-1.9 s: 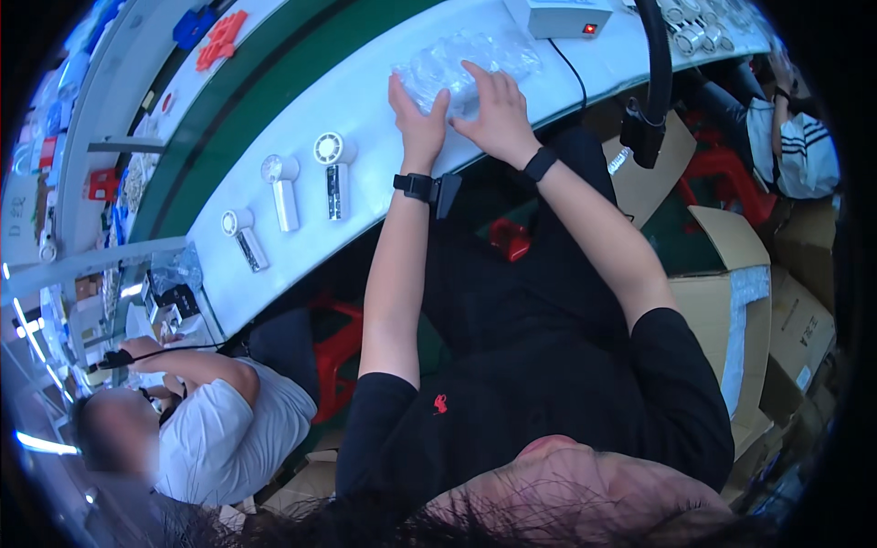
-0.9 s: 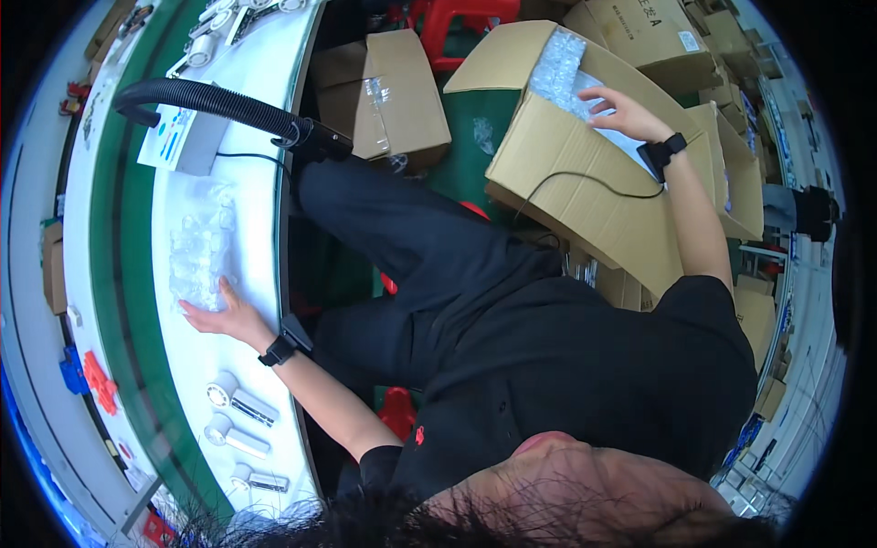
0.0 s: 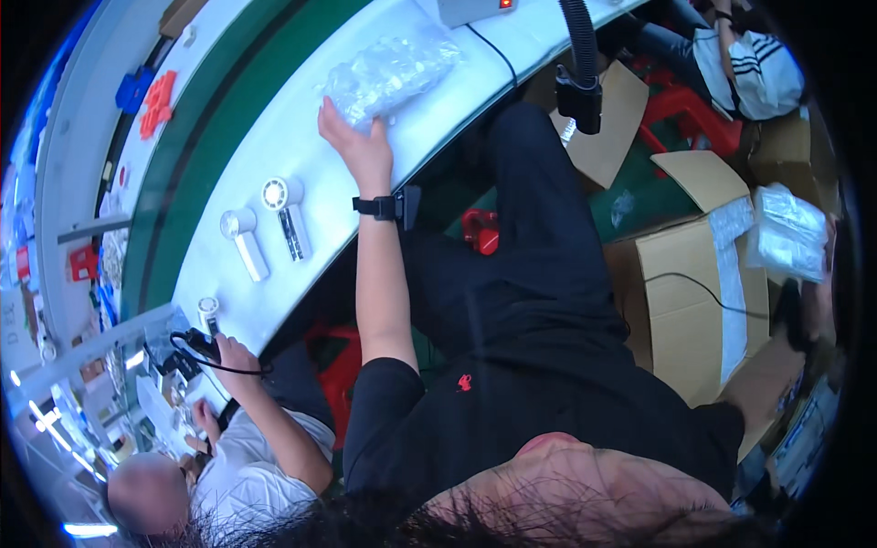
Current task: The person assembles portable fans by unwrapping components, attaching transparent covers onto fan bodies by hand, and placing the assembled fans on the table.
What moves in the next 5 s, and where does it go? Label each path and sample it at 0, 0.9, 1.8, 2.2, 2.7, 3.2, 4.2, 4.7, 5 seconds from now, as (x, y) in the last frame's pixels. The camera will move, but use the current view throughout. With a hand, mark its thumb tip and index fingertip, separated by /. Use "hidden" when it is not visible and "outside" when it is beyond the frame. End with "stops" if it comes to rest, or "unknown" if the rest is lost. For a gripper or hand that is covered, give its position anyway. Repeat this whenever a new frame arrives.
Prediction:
transparent fan cover: hidden hidden (305, 167) (433, 211) (506, 245) (547, 246) (571, 156) (541, 207) (549, 231)
small clear plastic bag: hidden hidden (305, 167) (434, 206) (511, 243) (642, 229) (628, 291) (674, 167) (643, 51)
left hand: (381, 116)/(329, 99) (365, 114)/(327, 105) (333, 162)/(295, 176) (433, 208)/(424, 198) (518, 247)/(503, 236) (562, 257)/(559, 236) (593, 168)/(577, 140) (563, 219)/(552, 187) (564, 245)/(560, 220)
right hand: (803, 240)/(813, 206) (453, 74)/(443, 49) (417, 171)/(399, 152) (445, 230)/(437, 220) (523, 242)/(526, 242) (649, 158)/(647, 168) (612, 259)/(605, 264) (671, 127)/(661, 131) outside/(624, 9)

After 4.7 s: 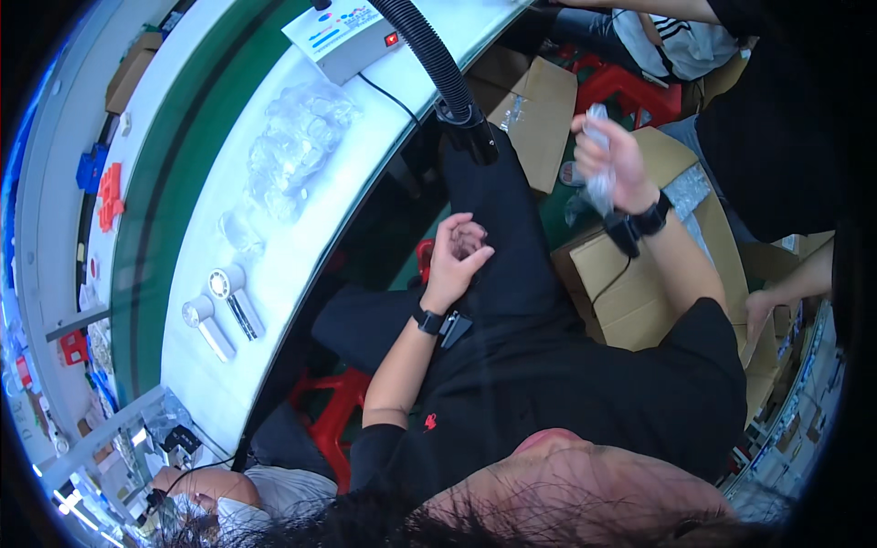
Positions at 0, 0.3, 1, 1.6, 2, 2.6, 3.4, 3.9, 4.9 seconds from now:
transparent fan cover: (466, 242) (485, 259) (457, 239) (490, 266) (475, 265) (475, 310) hidden hidden (490, 330)
small clear plastic bag: (599, 164) (549, 41) (593, 118) (628, 220) (604, 206) (532, 249) (555, 305) (512, 258) (541, 335)
white handheld fan: hidden hidden outside (575, 230) (543, 211) (495, 273) (514, 312) (505, 313) (507, 316)
left hand: (492, 249)/(474, 218) (503, 271)/(495, 245) (473, 246)/(458, 220) (500, 274)/(497, 237) (492, 272)/(486, 237) (495, 284)/(509, 279) (515, 307)/(518, 324) (505, 324)/(500, 332) (510, 329)/(494, 334)
right hand: (587, 121)/(577, 129) outside/(519, 0) outside (606, 196)/(580, 175) (562, 186)/(550, 179) (503, 282)/(495, 241) (500, 265)/(502, 289) (495, 270)/(488, 294) (507, 265)/(498, 292)

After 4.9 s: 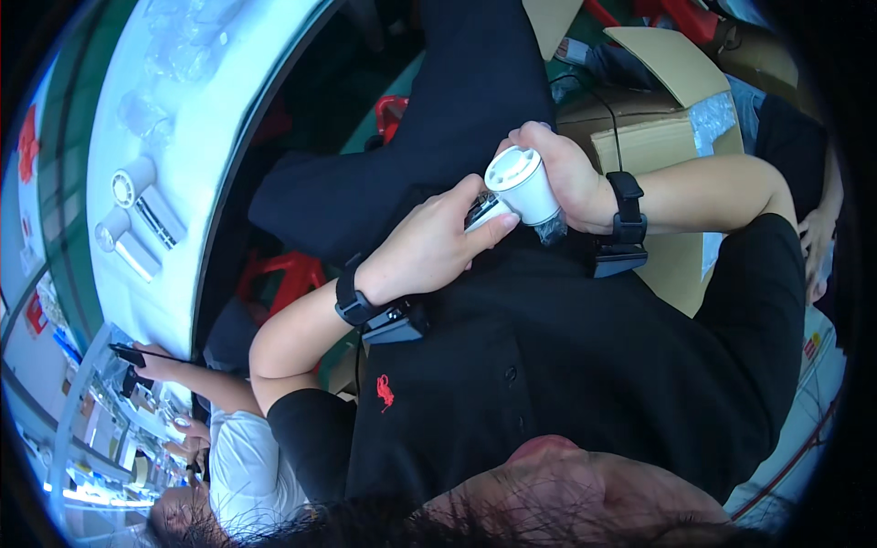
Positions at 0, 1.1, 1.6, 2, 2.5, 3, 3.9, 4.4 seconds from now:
transparent fan cover: (482, 212) hidden hidden hidden (129, 282) stops
small clear plastic bag: (551, 229) (490, 118) (511, 135) (517, 124) (513, 132) (458, 114) (474, 106) (481, 102)
white handheld fan: (507, 196) (487, 192) (116, 296) (144, 314) (141, 294) stops
transparent fan cover: (144, 118) (144, 118) (144, 118) (144, 118) (144, 118) (130, 161) (413, 169) (443, 164)
small clear plastic bag: (144, 118) (144, 118) (144, 118) (144, 118) (144, 118) (130, 161) (417, 165) (461, 153)
left hand: (514, 217)/(488, 218) (485, 210)/(484, 203) (124, 286)/(112, 289) (149, 285)/(139, 314) (155, 185)/(123, 180) (163, 130)/(119, 140) (424, 173)/(415, 155) (465, 173)/(457, 147)
right hand: (516, 130)/(498, 163) (459, 132)/(457, 163) (464, 85)/(466, 103) (490, 53)/(485, 70) (456, 90)/(456, 107) (427, 129)/(411, 120) (418, 178)/(416, 174) (460, 125)/(461, 113)

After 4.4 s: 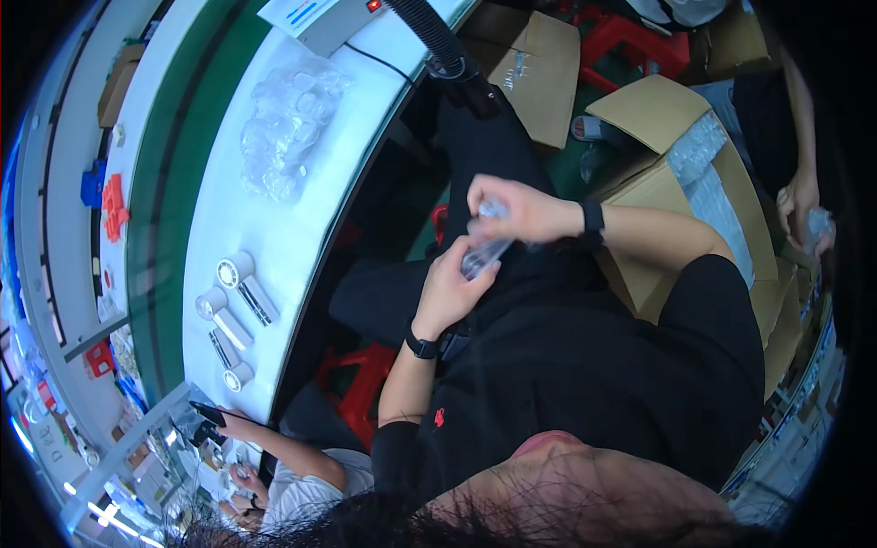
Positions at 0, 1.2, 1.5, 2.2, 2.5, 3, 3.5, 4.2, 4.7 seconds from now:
small clear plastic bag: (492, 210) (504, 12) (521, 30) (612, 164) (577, 154) (531, 216) (541, 225) (531, 212) (536, 212)
transparent fan cover: (477, 262) (493, 218) (447, 246) (437, 300) (443, 319) (479, 297) (462, 263) (436, 253) (441, 249)
white handheld fan: hidden hidden outside (536, 209) (514, 205) (499, 260) (480, 238) (467, 240) (474, 239)
left hand: (494, 266)/(486, 247) (480, 185)/(495, 179) (418, 212)/(443, 195) (418, 275)/(486, 242) (417, 294)/(491, 267) (475, 256)/(505, 239) (434, 275)/(470, 236) (382, 248)/(446, 224) (394, 242)/(459, 221)
right hand: (479, 230)/(480, 221) outside outside (598, 223)/(531, 127) (574, 221)/(499, 136) (529, 256)/(482, 219) (482, 157)/(471, 195) (470, 142)/(451, 186) (475, 151)/(460, 191)

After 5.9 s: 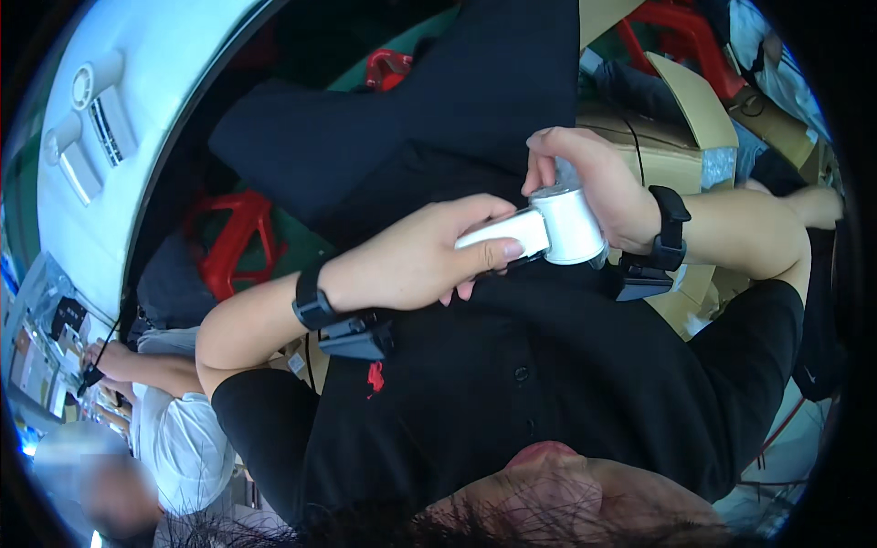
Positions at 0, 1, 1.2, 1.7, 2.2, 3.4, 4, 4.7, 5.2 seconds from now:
small clear plastic bag: (566, 175) (561, 165) (573, 119) (564, 248) (560, 217) (506, 111) (557, 136) (761, 325) (774, 318)
transparent fan cover: hidden (465, 217) (451, 203) (474, 217) (438, 246) hidden hidden hidden hidden
white handheld fan: (539, 232) (508, 198) (485, 176) (510, 210) (486, 199) (493, 158) (63, 224) (60, 212) (60, 212)
left hand: (518, 255)/(517, 233) (500, 245)/(491, 201) (492, 219)/(482, 185) (519, 232)/(490, 233) (474, 186)/(482, 215) (490, 178)/(471, 162) (67, 216)/(65, 226) unknown
right hand: (536, 137)/(543, 183) (517, 89)/(512, 130) (535, 49)/(528, 87) (516, 128)/(486, 174) (514, 114)/(474, 163) (479, 79)/(485, 105) (551, 65)/(558, 86) unknown

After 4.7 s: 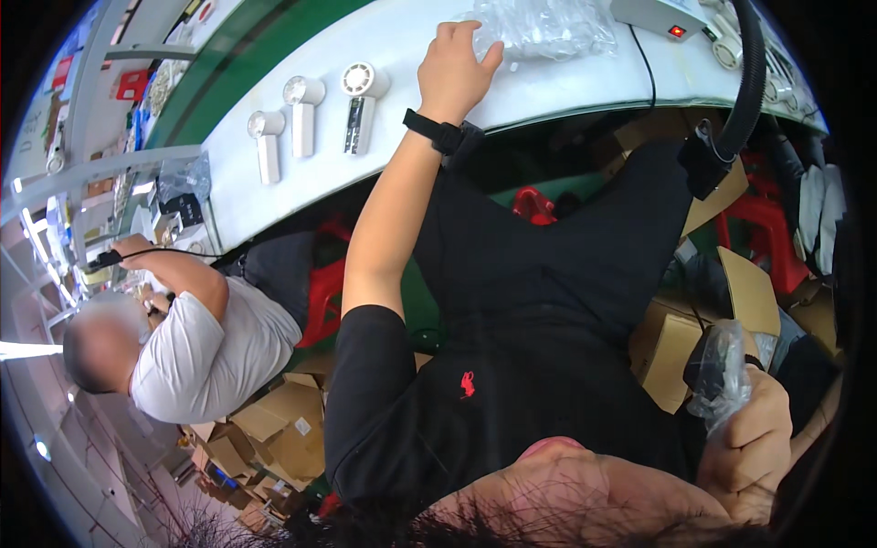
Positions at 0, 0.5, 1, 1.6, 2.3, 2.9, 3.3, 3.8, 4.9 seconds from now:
small clear plastic bag: (721, 373) (733, 374) (700, 288) (596, 254) hidden hidden hidden hidden hidden
transparent fan cover: hidden (482, 28) (507, 113) (554, 244) (592, 283) (663, 205) (666, 207) (592, 243) (572, 265)
small clear plastic bag: hidden (482, 28) (507, 113) (558, 244) (747, 168) (716, 105) (725, 102) hidden (723, 175)
white handheld fan: hidden hidden hidden hidden hidden (713, 38) (715, 40) hidden (663, 239)
left hand: (497, 53)/(478, 30) (493, 53)/(456, 14) (517, 131)/(496, 91) (564, 253)/(562, 233) (594, 292)/(602, 277) (677, 228)/(671, 208) (681, 228)/(674, 208) (613, 221)/(618, 216) (559, 253)/(596, 231)
right hand: (698, 515)/outside (697, 495)/(710, 517) (653, 287)/(653, 271) (576, 253)/(580, 244) (780, 124)/(779, 124) (710, 53)/(725, 38) (709, 52)/(723, 30) unknown

